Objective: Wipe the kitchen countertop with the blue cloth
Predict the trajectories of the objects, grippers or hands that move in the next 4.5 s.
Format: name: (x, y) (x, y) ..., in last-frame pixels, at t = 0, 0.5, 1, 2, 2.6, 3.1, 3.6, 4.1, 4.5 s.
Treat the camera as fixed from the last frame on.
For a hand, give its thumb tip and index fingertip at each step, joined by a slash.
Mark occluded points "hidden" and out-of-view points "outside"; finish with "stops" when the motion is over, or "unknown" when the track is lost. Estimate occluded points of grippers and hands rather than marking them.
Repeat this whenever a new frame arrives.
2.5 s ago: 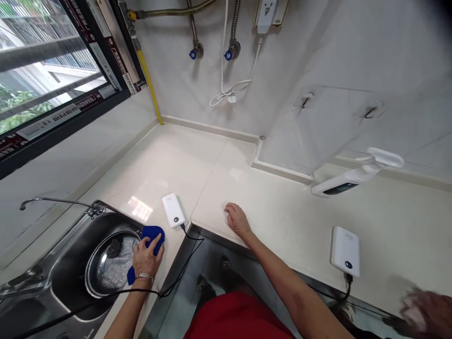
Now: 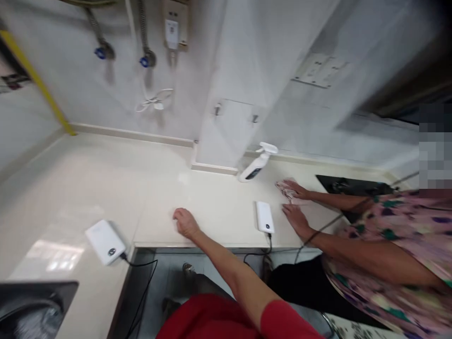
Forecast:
blue cloth: hidden hidden (79, 316) hidden hidden hidden hidden outside (77, 331)
right hand: (181, 224)/(174, 221) (179, 226)/(174, 219) (183, 229)/(175, 222) (184, 235)/(177, 229) (184, 237)/(177, 230) (182, 237)/(177, 230) (183, 235)/(177, 228) (182, 233)/(175, 227) (183, 231)/(175, 225)

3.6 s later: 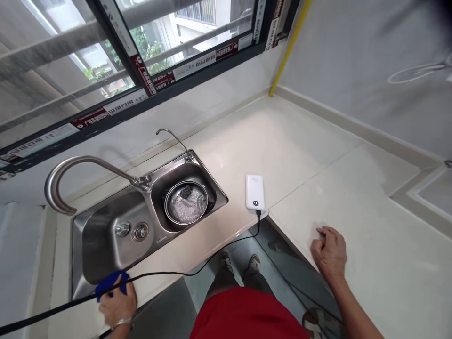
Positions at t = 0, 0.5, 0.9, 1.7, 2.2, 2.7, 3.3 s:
blue cloth: (112, 285) (186, 228) (222, 217) (231, 206) (223, 187) (226, 177) (231, 171)
left hand: (131, 276)/(122, 275) (192, 233)/(190, 224) (227, 230)/(230, 222) (238, 219)/(240, 211) (233, 192)/(232, 186) (233, 188)/(238, 181) (237, 181)/(241, 176)

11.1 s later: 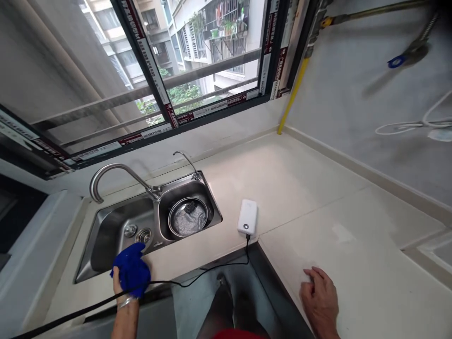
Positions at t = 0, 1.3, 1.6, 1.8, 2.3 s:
blue cloth: (132, 269) hidden hidden outside outside
right hand: (309, 282)/(304, 270) outside outside outside outside

